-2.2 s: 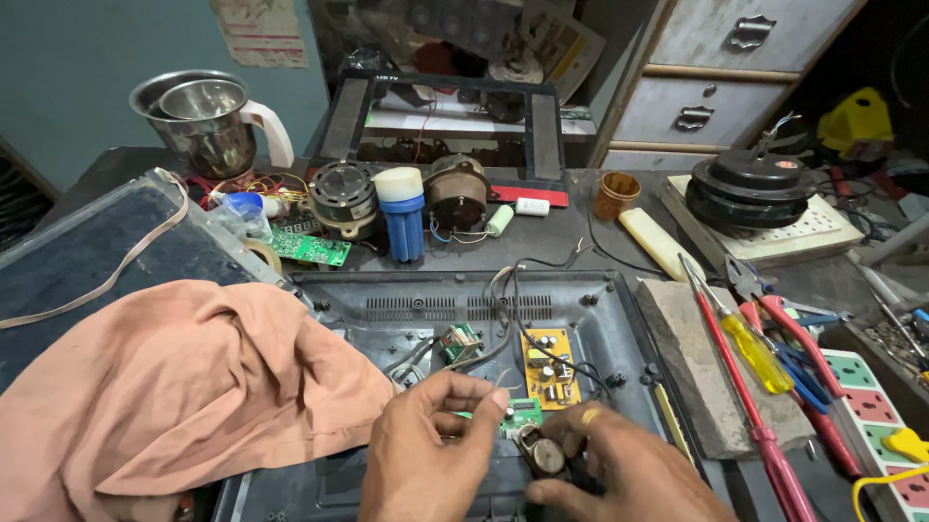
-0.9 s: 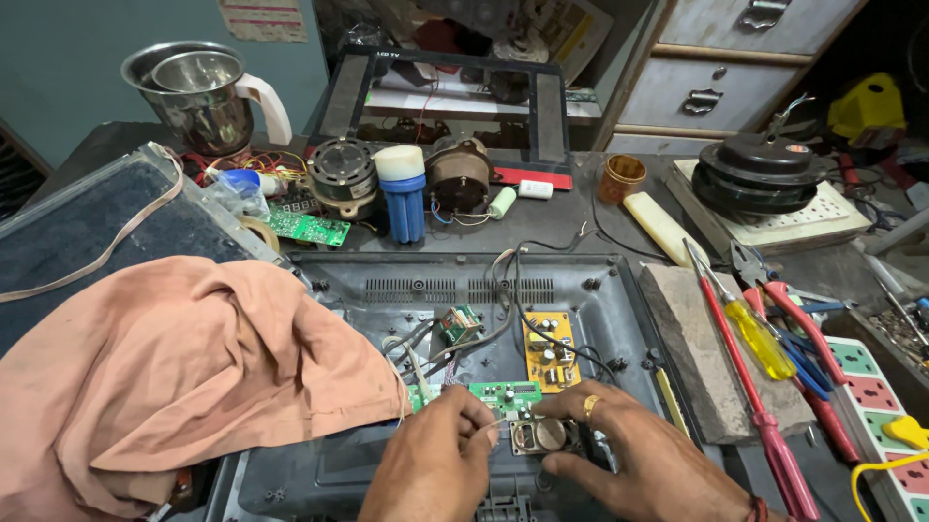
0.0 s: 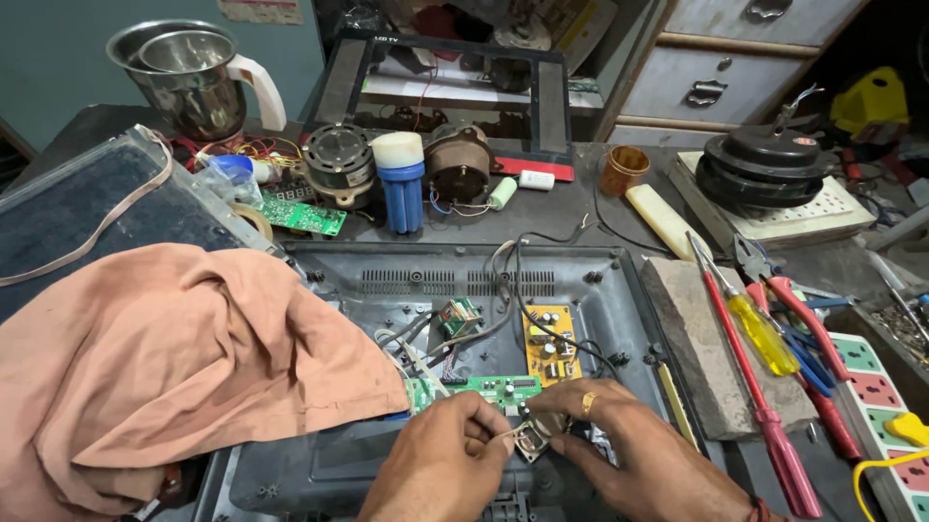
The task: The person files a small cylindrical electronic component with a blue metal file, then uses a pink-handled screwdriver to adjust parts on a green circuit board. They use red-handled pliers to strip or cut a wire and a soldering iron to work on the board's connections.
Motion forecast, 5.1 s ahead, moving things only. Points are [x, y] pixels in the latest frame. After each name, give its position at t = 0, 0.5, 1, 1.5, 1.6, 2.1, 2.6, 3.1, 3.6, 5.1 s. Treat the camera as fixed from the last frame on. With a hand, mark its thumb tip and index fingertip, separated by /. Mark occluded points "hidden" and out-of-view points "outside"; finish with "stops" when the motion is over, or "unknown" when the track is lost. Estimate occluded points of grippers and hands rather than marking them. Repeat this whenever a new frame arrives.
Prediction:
small oval metal speaker: [540, 432] [545, 420] [532, 392] [531, 382] [531, 381] [528, 384] [527, 386] [515, 461] [530, 440] [530, 440]
red-handled pliers: [768, 283] [768, 283] [768, 283] [768, 283] [768, 283] [768, 283] [768, 283] [768, 283] [768, 283] [810, 245]
thin pale wire: [507, 434] [511, 415] [517, 385] [516, 375] [517, 375] [514, 377] [516, 375] [511, 347] [513, 354] [524, 358]
left hand: [502, 442]/[492, 438] [505, 426]/[493, 415] [513, 398]/[504, 391] [523, 387]/[511, 387] [523, 385]/[511, 387] [516, 388]/[508, 387] [516, 385]/[511, 388] [499, 358]/[498, 358] [506, 360]/[499, 355] [516, 367]/[513, 361]
right hand: [558, 449]/[538, 409] [555, 445]/[540, 404] [551, 409]/[530, 363] [549, 398]/[533, 353] [548, 399]/[531, 353] [544, 384]/[530, 366] [540, 387]/[531, 365] [525, 469]/[517, 433] [755, 319]/[750, 302] [809, 264]/[826, 271]

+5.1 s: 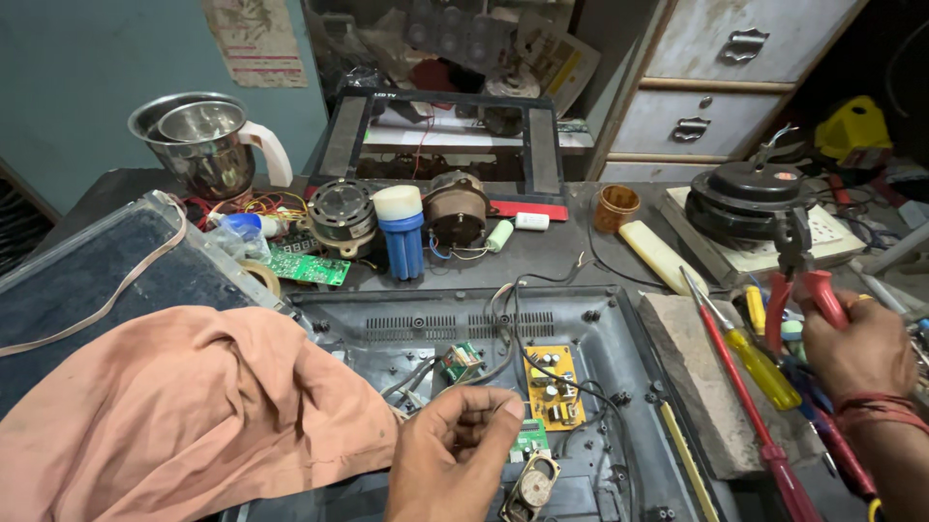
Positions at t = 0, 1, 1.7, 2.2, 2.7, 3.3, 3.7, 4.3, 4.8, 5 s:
red-handled pliers: [798, 276] [637, 369] [550, 434] [545, 434] [544, 433] [542, 432] stops
thin pale wire: [524, 402] [518, 383] [519, 385] [512, 385] stops
left hand: [516, 411]/[513, 405] [504, 394]/[505, 388] [505, 389]/[509, 389] [501, 391]/[503, 398] [500, 390]/[498, 398] [499, 389]/[499, 396] [499, 390]/[505, 390] [500, 390]/[502, 395] stops
right hand: [799, 295]/[818, 301] [635, 378]/[584, 397] [555, 461]/[525, 455] [549, 463]/[532, 480] [537, 461]/[532, 476] [534, 454]/[538, 498] [539, 455]/[526, 493] [535, 469]/[526, 506] [536, 467]/[525, 485] [535, 468]/[520, 473]

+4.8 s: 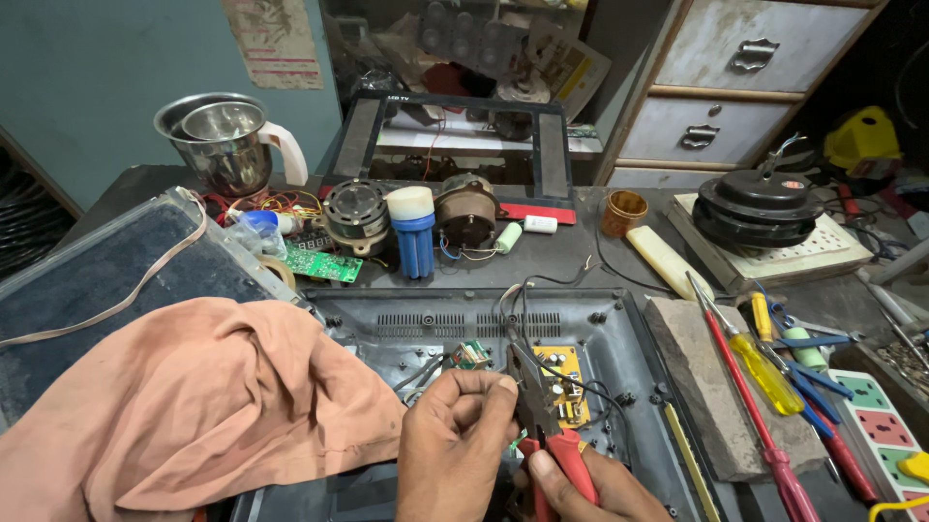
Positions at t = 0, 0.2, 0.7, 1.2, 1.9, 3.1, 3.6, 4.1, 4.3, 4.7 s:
red-handled pliers: [546, 434] [544, 434] [544, 437] [544, 440] [546, 432] [619, 377] [601, 397] [565, 420] stops
thin pale wire: [517, 381] [514, 380] [514, 383] [514, 384] [515, 381] [558, 421] [533, 381] stops
left hand: [508, 385]/[507, 389] [507, 384]/[505, 390] [507, 389]/[498, 392] [507, 390]/[498, 400] [506, 386]/[508, 393] [555, 435]/[550, 403] [524, 391]/[527, 387] [518, 385]/[518, 375] [520, 385]/[524, 387] [519, 386]/[520, 383]
right hand: [542, 463]/[530, 481] [541, 463]/[526, 469] [537, 466]/[521, 458] [529, 463]/[529, 457] [536, 455]/[537, 488] [571, 412]/[570, 433] [581, 409]/[570, 439] [550, 441]/[549, 458] [552, 445]/[562, 462] [552, 450]/[558, 453]

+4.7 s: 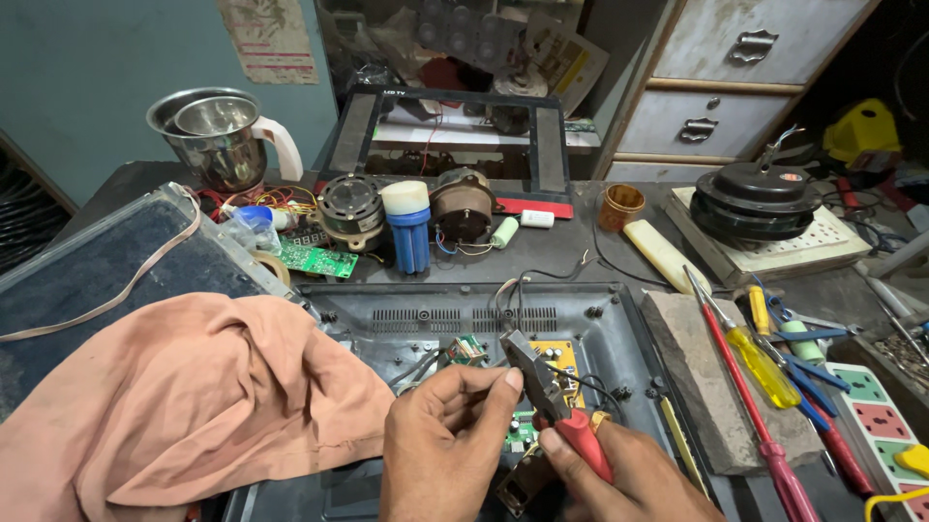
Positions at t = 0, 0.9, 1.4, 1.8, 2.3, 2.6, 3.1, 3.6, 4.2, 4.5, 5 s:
small oval metal speaker: [525, 481] [525, 481] [525, 481] [525, 481] [525, 481] [525, 481] [525, 480] [541, 404] stops
red-handled pliers: [559, 416] [622, 368] [736, 350] [710, 328] stops
thin pale wire: [521, 371] [515, 366] [517, 391] [520, 398] [525, 410] [534, 403] [511, 397] [520, 400] stops
left hand: [512, 380]/[513, 377] [503, 376]/[510, 369] [512, 394]/[510, 392] [507, 405]/[512, 403] [513, 409]/[518, 409] [522, 408]/[529, 405] [498, 401]/[503, 403] [510, 406]/[512, 412] [515, 404]/[514, 406] [515, 401]/[514, 396] [513, 388]/[513, 380]
right hand: [546, 445]/[552, 448] [614, 377]/[599, 415] [726, 378]/[769, 373] [694, 356]/[749, 325] [545, 430]/[531, 402] [546, 416]/[538, 406] [533, 505]/[514, 451] [546, 432]/[540, 377] [548, 433]/[543, 375] [549, 431]/[544, 372] [545, 433]/[542, 388]

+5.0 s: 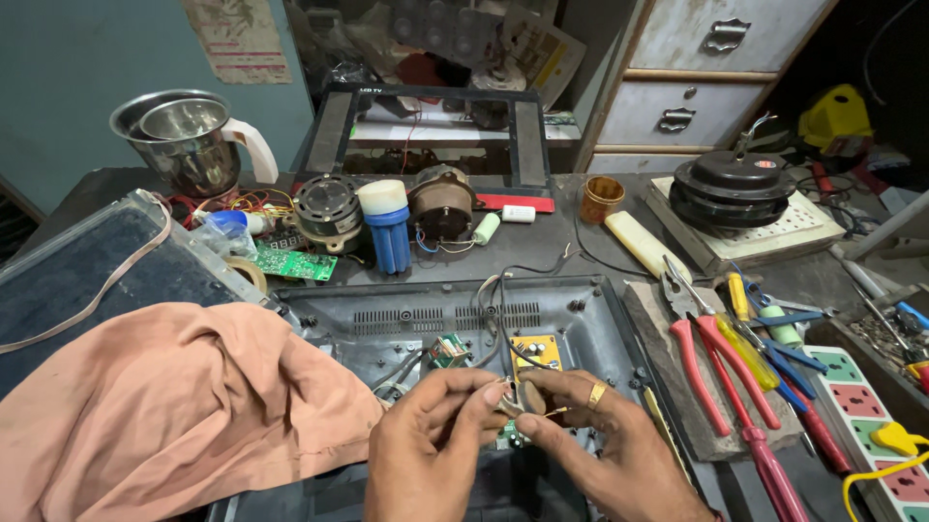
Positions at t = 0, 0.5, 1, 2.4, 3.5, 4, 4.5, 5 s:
small oval metal speaker: [525, 397] [567, 400] [595, 399] [592, 407] [600, 399] [579, 413] [555, 398] [559, 411]
thin pale wire: [508, 397] [523, 394] [523, 429] [510, 409] [521, 393] [516, 382] [513, 396] [516, 400]
left hand: [494, 385]/[495, 378] [509, 409]/[519, 392] [503, 407]/[536, 398] [499, 407]/[516, 387] [510, 403]/[490, 370] [500, 402]/[488, 355] [508, 404]/[503, 363] [505, 401]/[510, 380]
right hand: [528, 429]/[525, 384] [546, 413]/[531, 393] [567, 392]/[558, 401] [540, 410]/[529, 380] [563, 389]/[539, 385] [592, 395]/[539, 367] [554, 416]/[543, 370] [537, 414]/[521, 424]

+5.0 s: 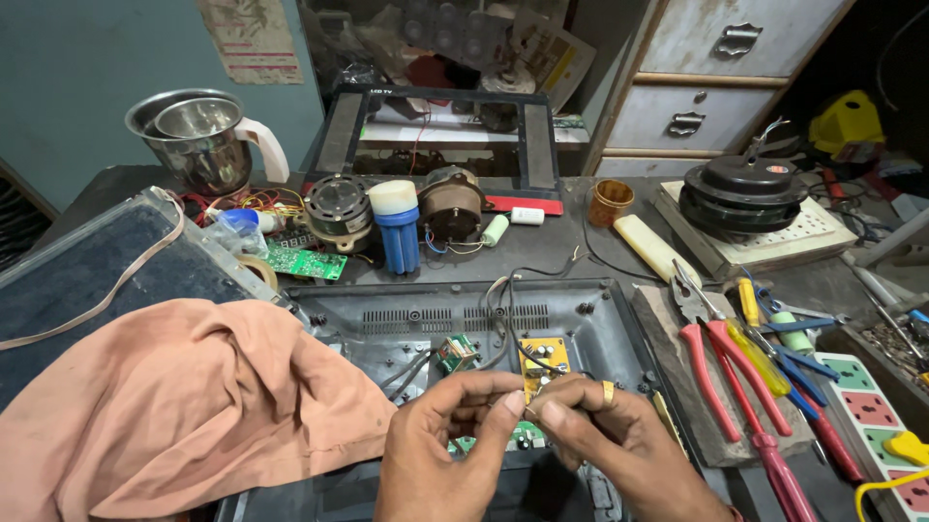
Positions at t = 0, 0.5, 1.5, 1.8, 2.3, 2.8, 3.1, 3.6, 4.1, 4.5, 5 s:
small oval metal speaker: [569, 413] [571, 402] [547, 415] [544, 416] [539, 421] [536, 417] [536, 417] [533, 424] [532, 424] stops
thin pale wire: [527, 402] [528, 400] [526, 429] [527, 427] [523, 424] [519, 426] [518, 427] [517, 435] [518, 439] [507, 431] [509, 436]
left hand: [517, 402]/[521, 381] [515, 407]/[519, 399] [516, 419]/[518, 407] [515, 417]/[517, 405] [508, 413]/[506, 410] [508, 413]/[506, 405] [508, 413]/[505, 406] [510, 421]/[509, 413] [508, 416]/[506, 419] stops
right hand: [547, 415]/[531, 425] [555, 421]/[558, 374] [539, 446]/[526, 400] [539, 443]/[534, 403] [536, 453]/[526, 404] [535, 450]/[528, 396] [537, 446]/[530, 389] [532, 449]/[520, 408] [530, 446]/[516, 408] [745, 313]/[735, 293] outside

